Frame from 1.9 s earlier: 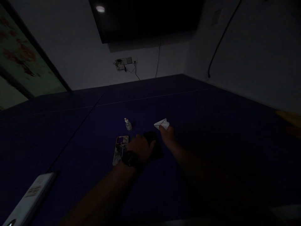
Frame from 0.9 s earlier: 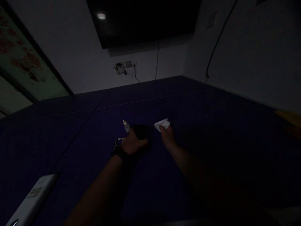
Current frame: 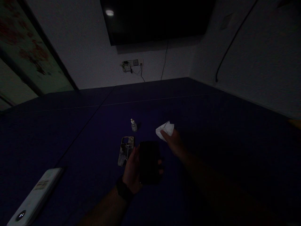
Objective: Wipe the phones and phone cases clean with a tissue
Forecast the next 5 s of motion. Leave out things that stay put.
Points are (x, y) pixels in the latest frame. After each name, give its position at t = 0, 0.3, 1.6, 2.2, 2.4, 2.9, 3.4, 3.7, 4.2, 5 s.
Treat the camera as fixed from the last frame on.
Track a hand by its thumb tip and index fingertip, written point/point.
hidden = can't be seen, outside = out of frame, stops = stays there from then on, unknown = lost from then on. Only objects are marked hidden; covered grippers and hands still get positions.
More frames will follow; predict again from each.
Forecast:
white tissue: (165, 130) (156, 139) (156, 146) (158, 149) (159, 145) (156, 136) (149, 141) (146, 142) (148, 139) (145, 140)
left hand: (138, 147)/(151, 146) (136, 146)/(148, 145) (138, 146)/(151, 146) (138, 145)/(150, 145) (138, 145)/(150, 145) (139, 146)/(150, 145) (135, 148)/(144, 143) (134, 147)/(144, 142) stops
right hand: (160, 131)/(161, 128) (152, 140)/(153, 136) (157, 154)/(151, 148) (164, 148)/(155, 150) (163, 143)/(164, 144) (164, 141)/(158, 133) (153, 162)/(144, 148) (149, 167)/(142, 150) (148, 163)/(143, 144) (146, 165)/(141, 146)

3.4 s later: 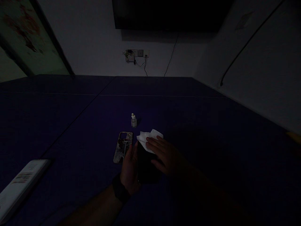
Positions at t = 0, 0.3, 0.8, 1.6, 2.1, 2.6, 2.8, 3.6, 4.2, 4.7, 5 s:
white tissue: (150, 139) (146, 139) (149, 137) (145, 137) (142, 141) (148, 138) (144, 139) (146, 141) (149, 138) (145, 145) (145, 145)
right hand: (152, 162)/(144, 147) (148, 167)/(141, 148) (147, 163)/(142, 141) (144, 164)/(140, 144) (145, 167)/(139, 148) (148, 159)/(142, 144) (145, 164)/(139, 146) (150, 159)/(142, 147) (151, 159)/(143, 146) (150, 166)/(142, 154) (149, 168)/(141, 153)

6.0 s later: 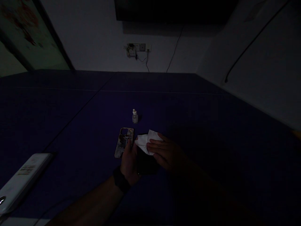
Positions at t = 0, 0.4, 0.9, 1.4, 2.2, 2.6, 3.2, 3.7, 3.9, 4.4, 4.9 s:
black smartphone: (147, 158) (146, 157) (146, 161) (145, 165) (145, 165) (145, 164) (146, 159) (145, 160) (146, 162) (145, 161) (146, 158)
white tissue: (149, 141) (148, 139) (143, 142) (142, 146) (142, 146) (142, 145) (149, 142) (144, 142) (146, 146) (147, 146) (148, 142)
right hand: (152, 158)/(143, 151) (150, 160)/(142, 149) (143, 171)/(137, 150) (145, 173)/(138, 156) (146, 171)/(138, 157) (145, 172)/(138, 155) (151, 162)/(142, 154) (148, 166)/(140, 151) (152, 164)/(143, 157) (153, 162)/(144, 155) (155, 161)/(144, 151)

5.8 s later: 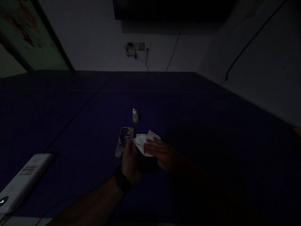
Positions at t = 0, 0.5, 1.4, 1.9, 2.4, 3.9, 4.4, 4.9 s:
black smartphone: (147, 159) (147, 161) (148, 153) (147, 151) (146, 152) (146, 151) stops
white tissue: (147, 143) (145, 144) (150, 138) (151, 137) (147, 137) (149, 137) (149, 142) (152, 135)
left hand: (133, 138)/(146, 135) (134, 139)/(144, 136) (134, 136)/(146, 131) (131, 134)/(143, 130) (133, 133)/(146, 130) (133, 133)/(144, 128) unknown
right hand: (158, 157)/(143, 151) (157, 160)/(141, 151) (159, 152)/(145, 145) (157, 149)/(145, 145) (154, 150)/(143, 147) (156, 149)/(145, 146) (158, 151)/(146, 151) (159, 149)/(146, 145)

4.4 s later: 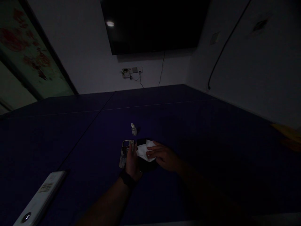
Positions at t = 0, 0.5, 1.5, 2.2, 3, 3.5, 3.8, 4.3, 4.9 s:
black smartphone: (146, 159) (146, 158) (145, 165) (146, 165) (146, 166) (147, 169) (146, 164) (145, 164) (146, 169)
white tissue: (147, 151) (148, 144) (142, 152) (143, 150) (141, 152) (143, 155) (144, 149) (142, 149) (142, 157)
right hand: (156, 158)/(145, 159) (156, 156)/(144, 154) (151, 161)/(137, 162) (153, 162)/(139, 160) (151, 162)/(138, 161) (151, 163)/(139, 166) (153, 158)/(141, 158) (150, 160)/(138, 160) (150, 164)/(140, 169)

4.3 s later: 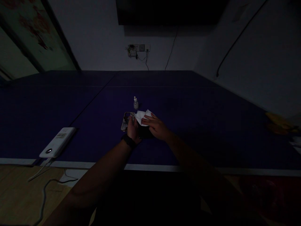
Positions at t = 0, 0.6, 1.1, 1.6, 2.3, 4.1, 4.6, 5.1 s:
black smartphone: (144, 129) (145, 134) (144, 129) (146, 130) (143, 120) hidden (143, 120) (144, 120)
white tissue: (143, 117) (142, 123) (145, 125) (147, 120) (144, 130) (148, 128) (147, 124) (145, 127)
right hand: (150, 127)/(139, 125) (149, 130)/(140, 132) (154, 131)/(144, 133) (155, 128)/(145, 127) (151, 136)/(140, 140) (157, 133)/(148, 137) (157, 133)/(146, 133) (156, 134)/(144, 135)

